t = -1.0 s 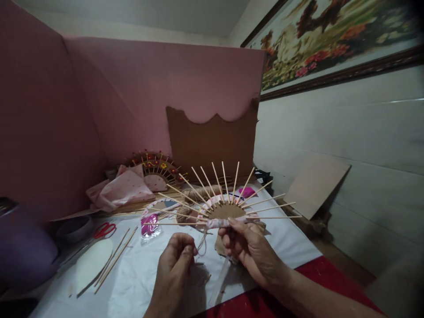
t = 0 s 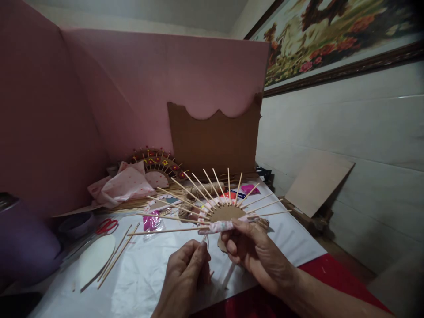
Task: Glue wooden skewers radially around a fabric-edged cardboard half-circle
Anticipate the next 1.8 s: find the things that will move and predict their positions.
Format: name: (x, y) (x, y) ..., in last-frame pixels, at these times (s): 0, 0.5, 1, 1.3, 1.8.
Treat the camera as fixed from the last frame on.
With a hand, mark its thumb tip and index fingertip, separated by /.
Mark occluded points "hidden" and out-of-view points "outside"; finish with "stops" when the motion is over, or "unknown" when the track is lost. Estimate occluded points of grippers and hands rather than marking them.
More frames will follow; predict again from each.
cardboard half-circle with skewers and pink fabric: (225, 215) (224, 219) (224, 220) (235, 203) (246, 193)
left hand: (207, 241)/(206, 262) (214, 251)/(211, 262) (214, 251)/(212, 279) (209, 262)/(215, 264) (215, 256)/(211, 278)
right hand: (234, 218)/(227, 231) (233, 222)/(228, 237) (233, 221)/(226, 241) (239, 213)/(233, 221) (250, 201)/(244, 206)

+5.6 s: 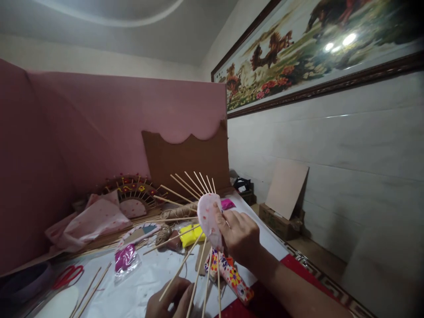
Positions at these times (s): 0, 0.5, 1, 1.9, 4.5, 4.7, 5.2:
cardboard half-circle with skewers and pink fabric: (210, 218) (205, 226) (200, 240) (200, 233) (191, 241) (188, 250) (182, 249)
right hand: (223, 220)/(214, 203) (217, 226)/(208, 213) (213, 240)/(204, 225) (214, 234)/(205, 220) (197, 247)/(190, 266) (191, 255)/(184, 280) (192, 249)/(187, 269)

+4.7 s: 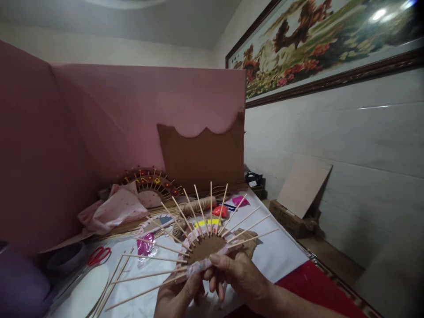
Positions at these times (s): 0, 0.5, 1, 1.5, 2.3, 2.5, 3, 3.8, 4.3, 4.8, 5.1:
cardboard half-circle with skewers and pink fabric: (207, 248) (202, 247) (193, 249) (171, 248) (153, 244) (154, 246) (174, 260) (175, 262) stops
floral hot glue gun: (261, 291) (261, 291) (261, 291) (261, 291) (235, 253) (239, 245) (228, 270) (203, 259) (197, 260) (197, 257) (198, 257)
left hand: (198, 270)/(203, 285) (195, 264)/(202, 282) (191, 261)/(197, 275) (179, 255)/(183, 262) (161, 249)/(166, 248) (162, 250)/(167, 248) (183, 263)/(192, 266) (187, 265)/(191, 269) (186, 269)/(193, 249) (187, 267)/(197, 257) (187, 267)/(196, 256)
right hand: (212, 255)/(205, 277) (213, 249)/(208, 267) (211, 251)/(206, 266) (208, 263)/(207, 267) (238, 261)/(234, 245) (239, 259)/(236, 243) (222, 297)/(216, 280) (193, 282)/(185, 267) (187, 280)/(179, 258) (188, 276)/(178, 262) (190, 276)/(179, 265)

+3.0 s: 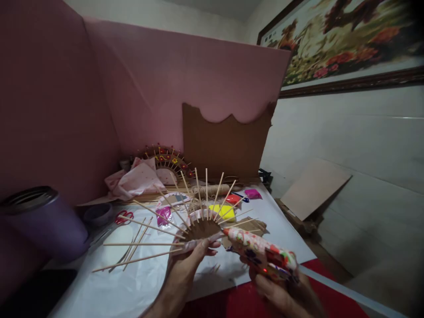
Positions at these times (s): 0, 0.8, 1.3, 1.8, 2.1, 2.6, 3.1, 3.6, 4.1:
floral hot glue gun: (260, 251) (243, 237) (237, 237) (238, 235) (238, 235) (245, 236) (244, 237) (247, 237) (251, 238)
left hand: (211, 237)/(217, 241) (214, 239)/(216, 243) (215, 242)/(219, 227) (216, 241)/(224, 234) (215, 241)/(221, 233) (218, 241)/(223, 246) (217, 243)/(217, 237) (217, 241)/(221, 246) (211, 241)/(219, 247)
right hand: (254, 271)/(242, 256) (230, 254)/(218, 241) (225, 252)/(211, 232) (226, 248)/(211, 235) (227, 248)/(212, 238) (232, 247)/(220, 239) (234, 249)/(221, 249) (235, 249)/(223, 246) (241, 249)/(228, 247)

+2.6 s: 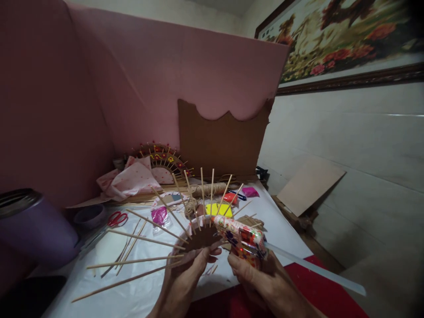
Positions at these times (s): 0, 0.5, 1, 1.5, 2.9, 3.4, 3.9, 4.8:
floral hot glue gun: (242, 238) (242, 240) (245, 239) (249, 240) stops
left hand: (214, 243)/(220, 248) (213, 246)/(214, 239) (214, 244)/(218, 249) (207, 243)/(216, 249) (208, 242)/(216, 248) (207, 242)/(214, 241) stops
right hand: (229, 251)/(217, 241) (232, 254)/(218, 253) (232, 253)/(220, 249) (239, 252)/(226, 250) (242, 254)/(230, 230) (241, 253)/(228, 239) unknown

